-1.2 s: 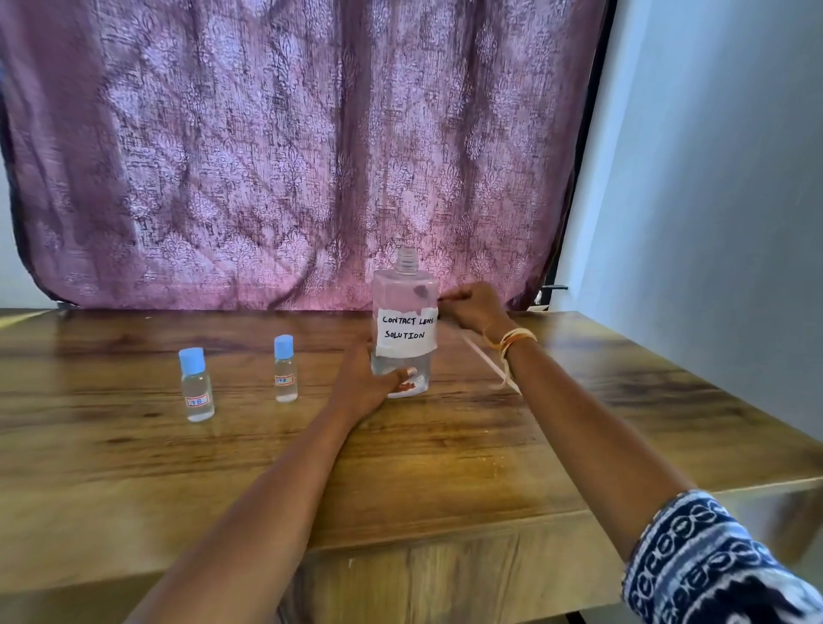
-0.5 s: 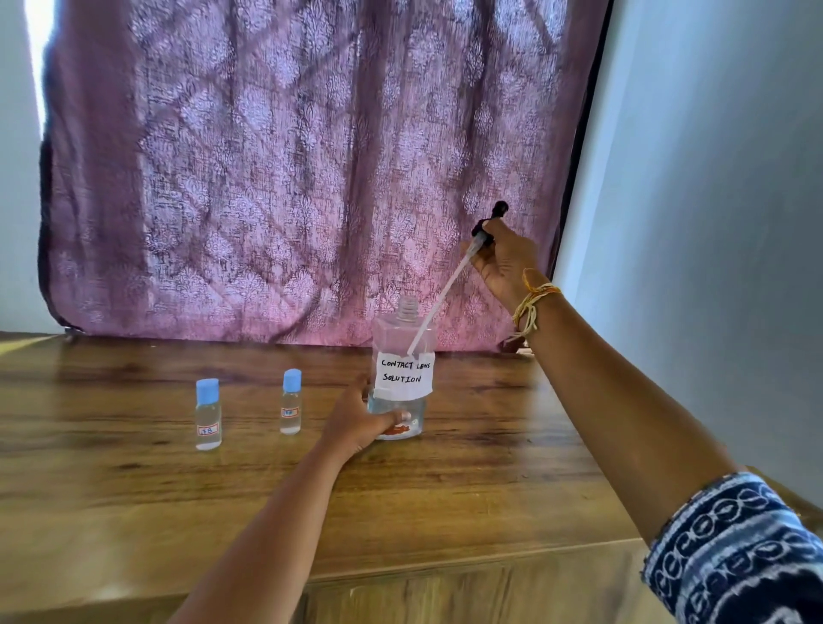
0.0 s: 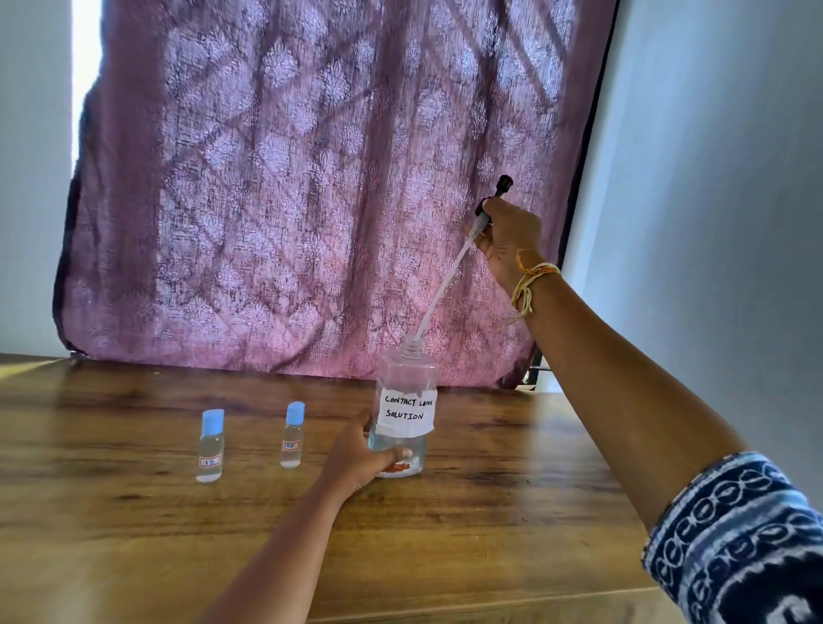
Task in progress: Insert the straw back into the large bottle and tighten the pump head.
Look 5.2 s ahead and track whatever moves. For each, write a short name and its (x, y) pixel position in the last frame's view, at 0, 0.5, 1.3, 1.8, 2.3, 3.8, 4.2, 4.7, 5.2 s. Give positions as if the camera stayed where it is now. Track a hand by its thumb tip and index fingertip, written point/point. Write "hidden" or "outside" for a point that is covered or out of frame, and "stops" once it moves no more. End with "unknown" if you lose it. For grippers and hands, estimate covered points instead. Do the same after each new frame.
black pump head with straw: (486, 211) (477, 199) (414, 329) (413, 331) (414, 333) (416, 339) stops
left hand: (413, 456)/(388, 419) (413, 455)/(389, 417) (413, 457)/(389, 417) (412, 455)/(388, 417) (409, 452)/(391, 416) (407, 471)/(415, 435) (421, 457)/(421, 429) stops
right hand: (481, 213)/(477, 219) (469, 204)/(468, 206) (404, 341)/(413, 328) (391, 337)/(422, 331) (413, 343)/(415, 324) (410, 349)/(406, 333) (421, 349)/(414, 329) (416, 341)/(408, 330) (401, 345)/(412, 327)

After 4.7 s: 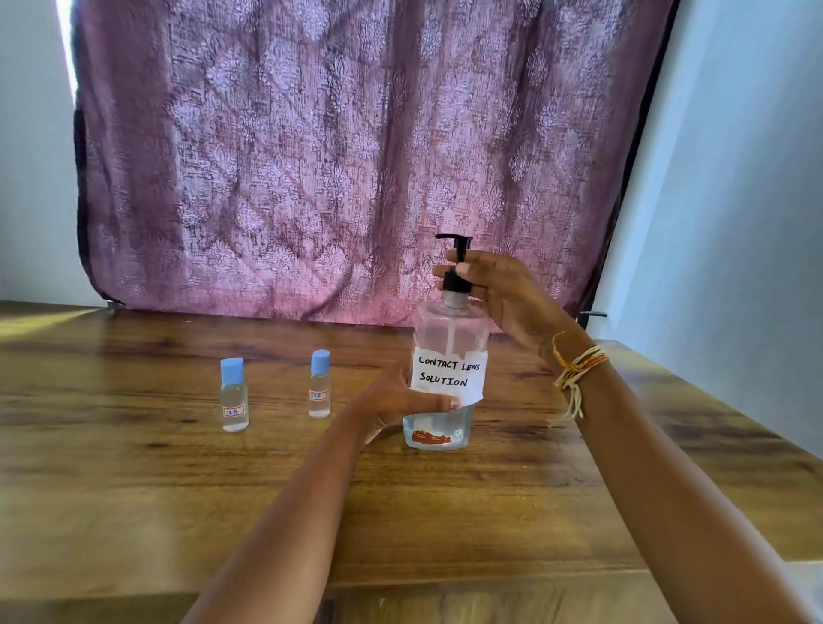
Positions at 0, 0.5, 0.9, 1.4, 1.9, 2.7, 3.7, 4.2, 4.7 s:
large clear labeled bottle: (447, 373) (447, 373) (449, 373) (449, 373) (449, 375) (448, 376) (449, 375) (401, 360) (375, 347)
black pump head with straw: (457, 279) (458, 276) (459, 276) (456, 281) (457, 284) (457, 281) (459, 286) (408, 273) (381, 266)
left hand: (456, 409)/(456, 379) (455, 407)/(457, 379) (456, 407)/(457, 378) (458, 409)/(457, 379) (458, 411)/(457, 380) (457, 412)/(455, 379) (455, 437)/(451, 380) (354, 443)/(356, 412) (305, 431)/(312, 428)
right hand: (452, 279)/(443, 267) (435, 284)/(448, 263) (435, 281)/(451, 263) (456, 287)/(453, 266) (459, 290)/(448, 267) (454, 298)/(448, 266) (439, 396)/(452, 349) (385, 423)/(403, 381) (361, 418)/(383, 380)

